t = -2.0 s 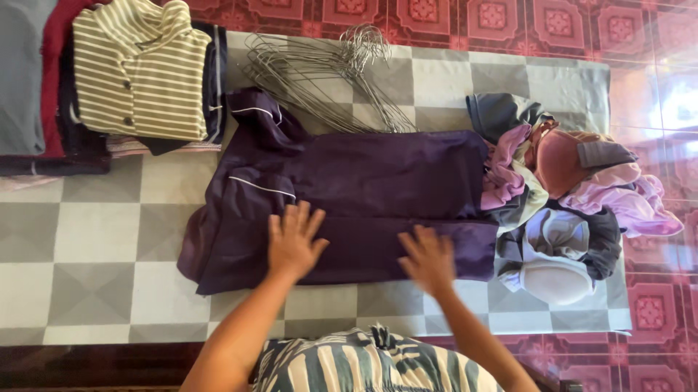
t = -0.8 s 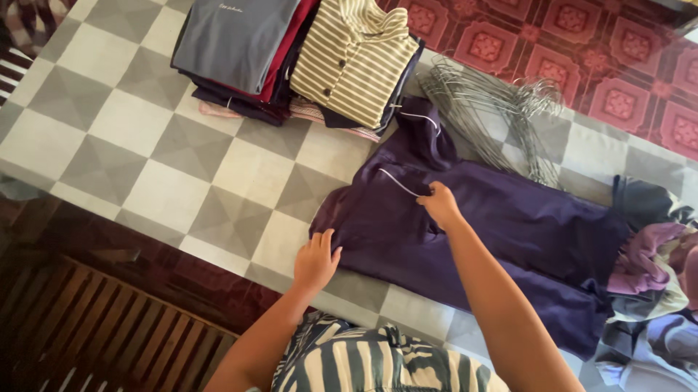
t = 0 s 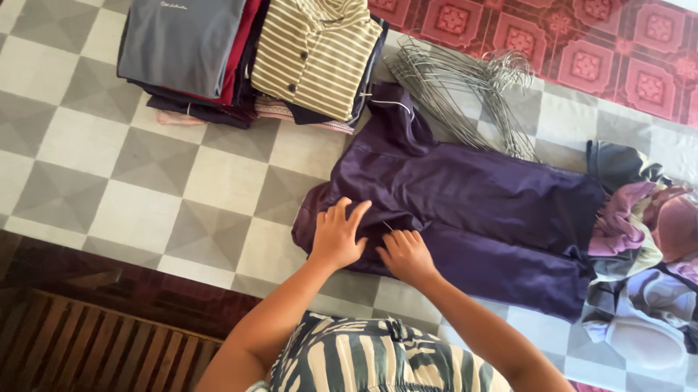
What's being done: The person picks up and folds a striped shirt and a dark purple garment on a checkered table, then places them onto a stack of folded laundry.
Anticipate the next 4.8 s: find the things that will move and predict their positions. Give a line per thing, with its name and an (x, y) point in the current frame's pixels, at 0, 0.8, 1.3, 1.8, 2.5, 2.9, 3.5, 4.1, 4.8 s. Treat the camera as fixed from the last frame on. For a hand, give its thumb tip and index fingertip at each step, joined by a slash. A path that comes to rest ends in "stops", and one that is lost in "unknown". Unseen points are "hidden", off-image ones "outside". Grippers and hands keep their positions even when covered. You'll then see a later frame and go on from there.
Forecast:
dark purple pajama shirt with white piping: (442, 223) (446, 219) (447, 212) (438, 219) (443, 212) (434, 221) (447, 215) (430, 241) (428, 232)
left hand: (361, 235)/(363, 202) (349, 245)/(354, 237) (375, 216)/(370, 196) (379, 227)/(371, 202) (398, 131)/(397, 104) (390, 110)/(371, 101) (396, 108)/(378, 117) (359, 247)/(344, 260) (376, 173)/(369, 152)
right hand: (380, 252)/(386, 243) (414, 266)/(415, 260) (418, 222)/(428, 224) (395, 248)/(394, 228) (535, 197)/(549, 178) (533, 192)/(547, 172) (564, 206)/(574, 198) (547, 288)/(552, 280) (512, 234)/(524, 213)

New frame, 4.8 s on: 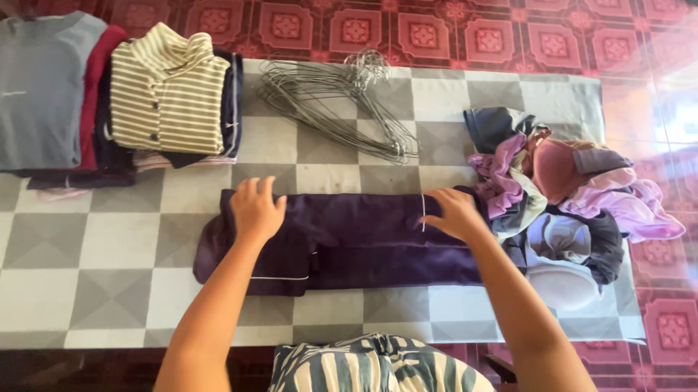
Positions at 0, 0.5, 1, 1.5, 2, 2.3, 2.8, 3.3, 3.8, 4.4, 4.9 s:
dark purple pajama shirt with white piping: (347, 240) (348, 248) (330, 248) (315, 249) (312, 244) (313, 244) (308, 240) (309, 236) (315, 231) (320, 238) (320, 238)
left hand: (281, 198)/(267, 180) (254, 198)/(242, 208) (230, 200)/(218, 210) (206, 214)/(196, 217) (360, 235)/(354, 208) (355, 255)/(357, 224) (385, 259)/(391, 231) (393, 223)/(401, 214) (397, 234)/(403, 229) (370, 226)/(358, 199) (337, 230)/(319, 206)
right hand: (427, 219)/(432, 196) (452, 227)/(451, 212) (468, 205)/(469, 200) (484, 252)/(480, 237) (430, 212)/(435, 213) (472, 204)/(475, 202) (434, 234)/(436, 229) (405, 248)/(406, 224) (434, 197)/(432, 199) (377, 233)/(377, 209) (410, 224)/(419, 200)

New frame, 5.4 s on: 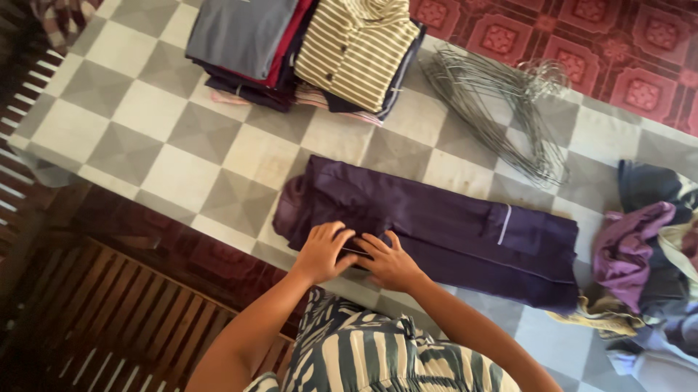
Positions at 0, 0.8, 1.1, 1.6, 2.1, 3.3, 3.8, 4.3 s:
dark purple pajama shirt with white piping: (428, 231) (422, 233) (422, 234) (419, 223) (425, 219) (502, 239) (501, 230) (501, 233)
left hand: (354, 258)/(351, 230) (326, 194)/(321, 189) (328, 196)/(319, 183) (303, 228)/(268, 210) (327, 213)/(306, 192) (429, 205)/(420, 185) (454, 223)/(450, 195) (444, 222)/(440, 196)
right hand: (372, 274)/(357, 255) (380, 209)/(387, 186) (376, 215)/(381, 190) (322, 246)/(324, 200) (327, 229)/(327, 205) (562, 294)/(573, 301) (490, 239)/(513, 218) (535, 217)/(553, 192)

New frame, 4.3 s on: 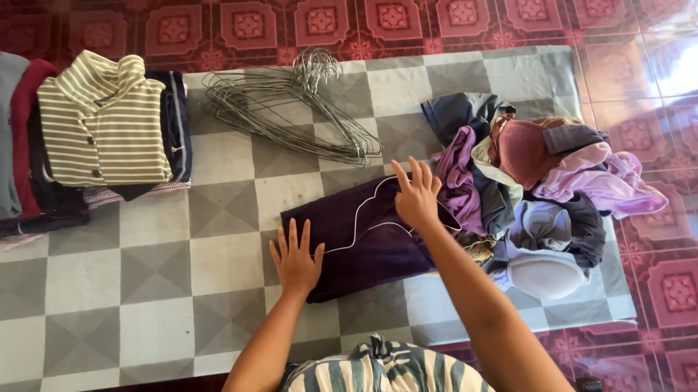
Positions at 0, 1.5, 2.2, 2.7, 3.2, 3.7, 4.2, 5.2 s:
dark purple pajama shirt with white piping: (365, 236) (365, 235) (360, 242) (373, 237) (377, 213) (443, 181) (374, 228) (341, 261)
left hand: (322, 244)/(306, 221) (341, 229)/(325, 205) (302, 257)/(279, 243) (325, 265)/(325, 262) (312, 253)/(328, 246) (331, 248)/(358, 249) (295, 258)/(333, 251) (290, 289)/(297, 280)
right hand: (399, 195)/(398, 166) (372, 209)/(378, 184) (384, 235)/(391, 213) (340, 300)/(332, 259) (408, 188)/(382, 191) (535, 155)/(491, 130) (353, 287)/(328, 263) (398, 243)/(371, 238)

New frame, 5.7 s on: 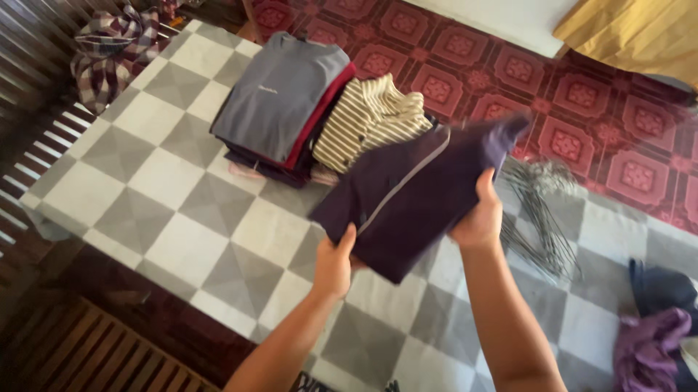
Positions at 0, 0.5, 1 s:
dark purple pajama shirt with white piping: (412, 196) (369, 142) (360, 133)
left hand: (350, 230)/(359, 227) (343, 179)/(343, 176) (342, 184)/(340, 180)
right hand: (492, 171)/(457, 156) (425, 136)/(407, 133) (412, 129)/(432, 114)

